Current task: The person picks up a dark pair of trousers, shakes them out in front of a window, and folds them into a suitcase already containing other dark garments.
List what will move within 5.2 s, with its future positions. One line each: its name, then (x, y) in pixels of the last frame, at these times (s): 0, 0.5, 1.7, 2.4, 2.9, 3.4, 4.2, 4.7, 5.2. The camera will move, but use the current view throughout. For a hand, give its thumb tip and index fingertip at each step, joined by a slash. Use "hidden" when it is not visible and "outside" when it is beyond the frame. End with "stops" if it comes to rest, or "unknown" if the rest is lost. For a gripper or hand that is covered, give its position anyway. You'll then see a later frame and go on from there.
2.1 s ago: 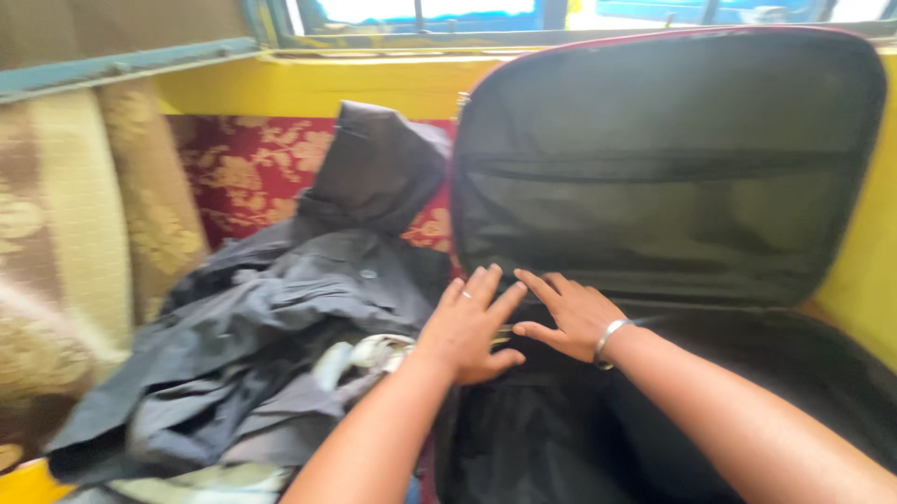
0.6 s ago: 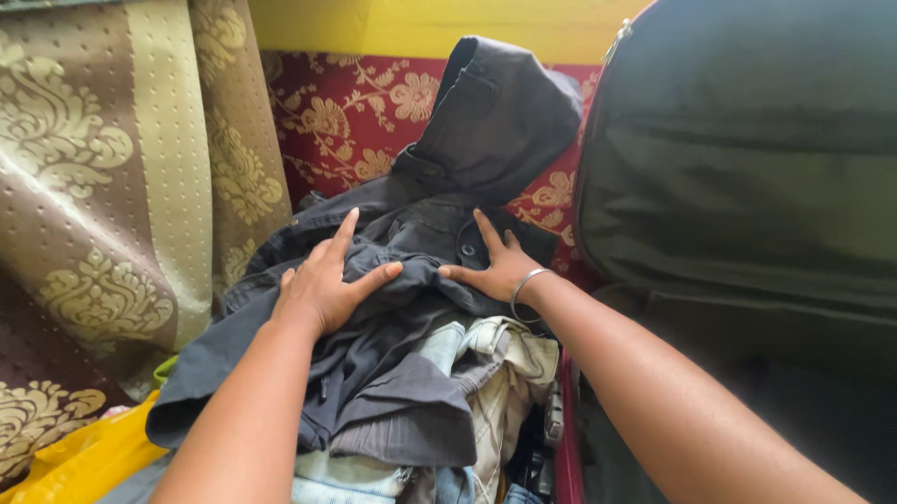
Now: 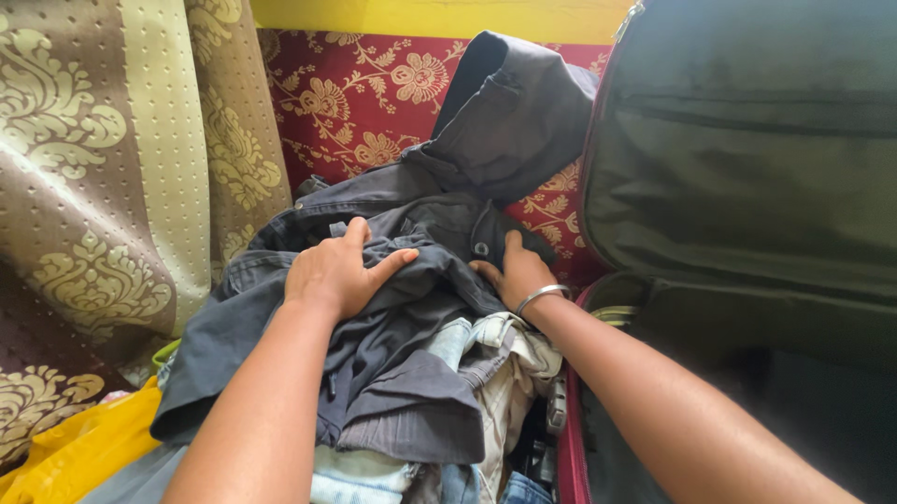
dark grey cargo trousers: (392, 308) (426, 275) hidden hidden hidden hidden hidden hidden hidden
left hand: (413, 254)/(360, 238) (441, 221)/(389, 203) unknown
right hand: (473, 265)/(511, 243) (515, 230)/(553, 215) unknown

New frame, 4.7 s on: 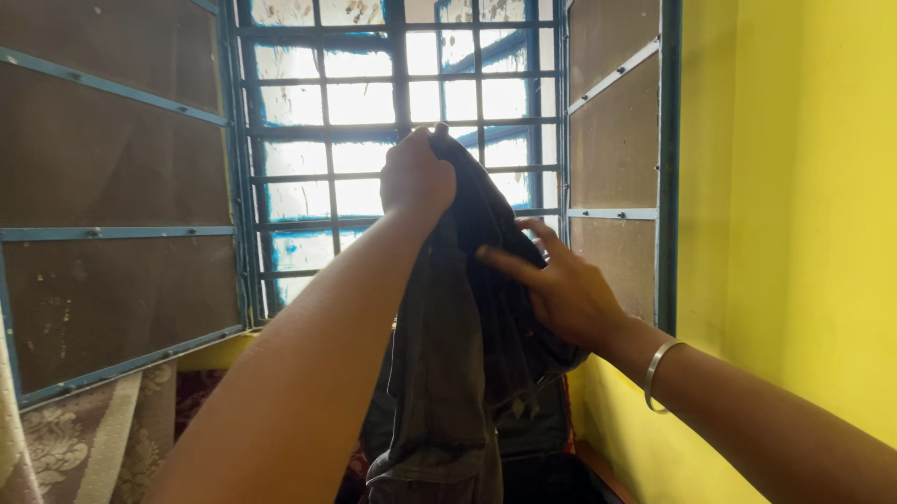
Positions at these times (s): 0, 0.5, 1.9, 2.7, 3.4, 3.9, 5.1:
dark grey cargo trousers: (455, 357) (455, 346) (478, 341) (494, 371) (448, 352) (486, 339) (507, 322)
left hand: (432, 163)/(430, 135) (420, 161)/(426, 128) (445, 210)/(431, 186) (538, 257)/(487, 234) (459, 189)/(449, 170) (466, 239)/(441, 229) (481, 340)/(508, 348)
right hand: (534, 279)/(490, 255) (518, 292)/(529, 226) (548, 164)/(543, 186) (530, 175)/(521, 175) (514, 201)/(462, 140) (497, 123)/(508, 109) (540, 120)/(548, 88)

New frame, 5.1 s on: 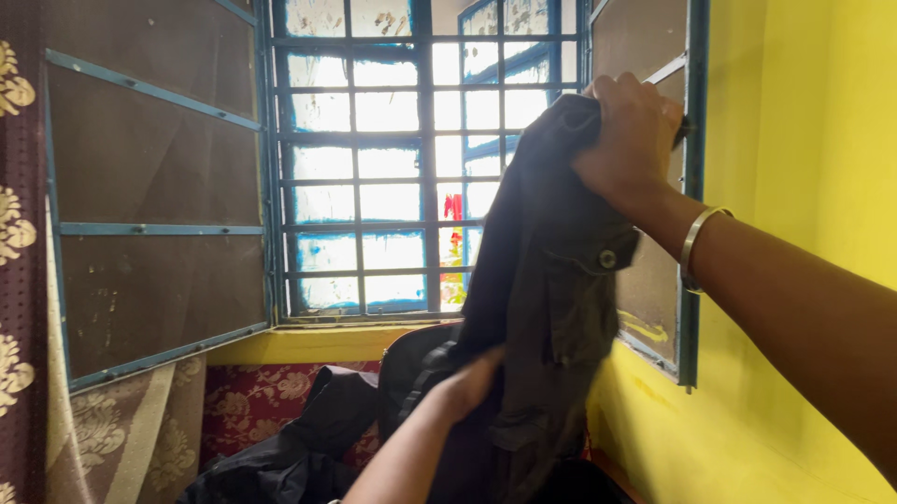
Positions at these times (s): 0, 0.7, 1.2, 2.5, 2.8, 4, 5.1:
dark grey cargo trousers: (540, 322) (591, 355) (580, 345) (494, 495) outside outside outside
left hand: (512, 340)/(537, 349) (574, 409)/(570, 406) (519, 366)/(526, 368) (457, 432)/(442, 438) (496, 479)/(489, 483) (516, 494)/(513, 487) outside
right hand: (579, 132)/(588, 103) (596, 182)/(593, 152) (618, 187)/(616, 150) (593, 430)/(593, 424) (623, 471)/(630, 474) (508, 464)/(511, 478) (519, 479)/(535, 494)

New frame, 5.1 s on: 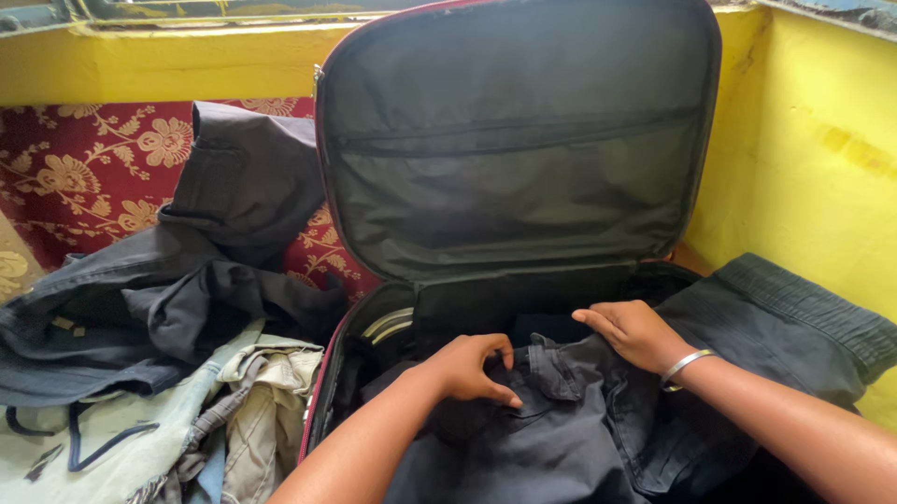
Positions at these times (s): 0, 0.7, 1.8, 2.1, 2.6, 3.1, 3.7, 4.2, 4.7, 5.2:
dark grey cargo trousers: (596, 427) (588, 419) (596, 404) (600, 377) (590, 390) (569, 376) (606, 343) (500, 339) (396, 396) (357, 370)
left hand: (514, 409)/(504, 365) (506, 383)/(496, 372) (456, 408)/(416, 385) (473, 328)/(463, 331) (511, 304)/(497, 315) (479, 367)/(464, 357) (404, 333)/(423, 302) (190, 219)/(208, 203) (121, 304)/(115, 300) (65, 317)/(146, 353)
right hand: (578, 314)/(601, 332) (597, 320)/(624, 334) (570, 288)/(600, 319) (603, 286)/(638, 317) (508, 265)/(505, 296) (525, 242)/(549, 290) (636, 216)/(648, 260) (472, 259)/(504, 274) (317, 330)/(319, 307) (155, 423)/(140, 365)

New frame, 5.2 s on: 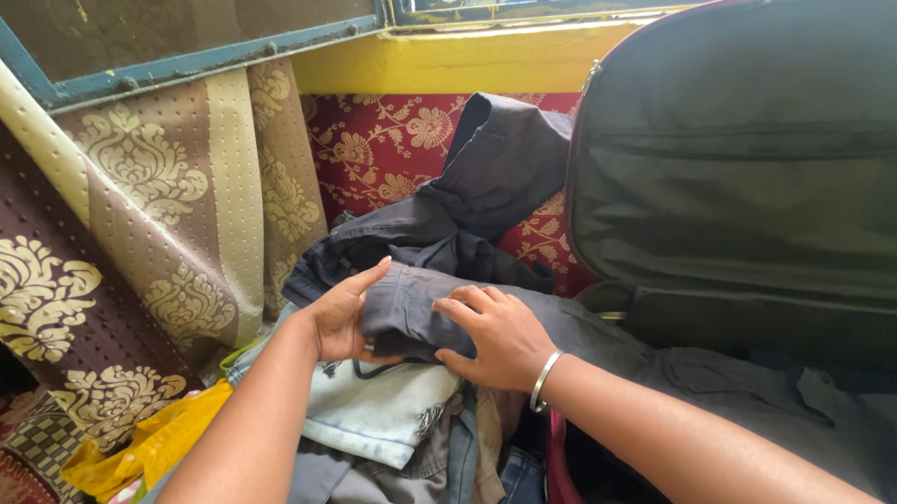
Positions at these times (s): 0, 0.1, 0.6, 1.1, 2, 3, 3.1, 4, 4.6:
dark grey cargo trousers: (617, 357) (616, 361) (650, 375) (680, 389) (691, 454) (861, 475) (855, 423) (825, 429) (823, 442)
left hand: (386, 256)/(422, 298) (383, 259)/(422, 309) (379, 262)/(374, 263) (380, 258)/(374, 252) (535, 200)/(503, 177) (718, 483)/(711, 416) (682, 492)/(694, 423) (579, 398)/(577, 377) (593, 375)/(592, 355)
right hand: (445, 355)/(439, 305) (451, 351)/(440, 309) (500, 313)/(492, 294) (565, 329)/(578, 304) (633, 283)/(589, 294) (707, 390)/(711, 374) (690, 405)/(691, 379) (652, 408)/(656, 410) (660, 452)/(659, 405)

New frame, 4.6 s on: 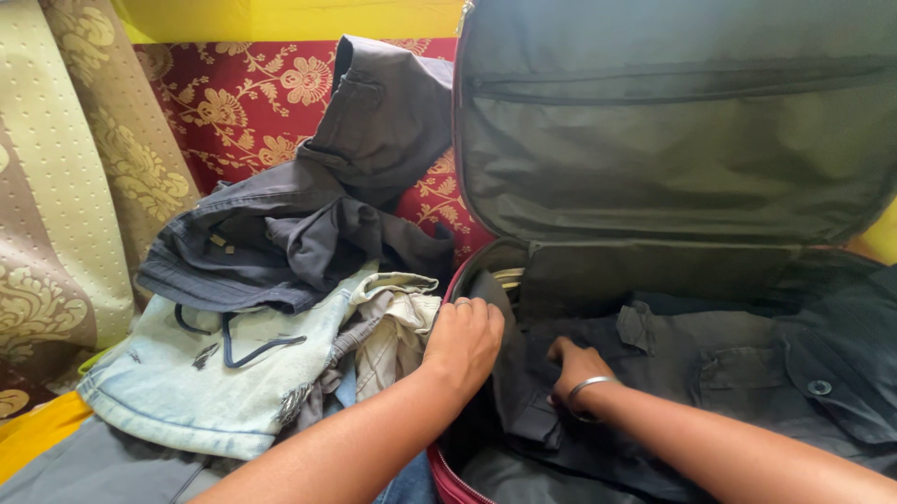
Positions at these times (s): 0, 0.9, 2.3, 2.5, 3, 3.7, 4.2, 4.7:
dark grey cargo trousers: (687, 371) (674, 366) (744, 423) (751, 422) (725, 408) (714, 402) (734, 376) (794, 373)
left hand: (485, 333)/(484, 314) (458, 320)/(471, 274) (640, 381)/(649, 355) (620, 386)/(621, 345) (546, 334)/(527, 355) (552, 307)/(539, 317) (674, 236)/(640, 260) (777, 350)/(754, 295)
right hand: (555, 398)/(556, 354) (525, 338)/(526, 327) (652, 318)/(656, 337) (648, 329)/(665, 324) (671, 360)/(688, 344) (648, 347)/(684, 317) (702, 294)/(677, 321) (818, 336)/(844, 319)

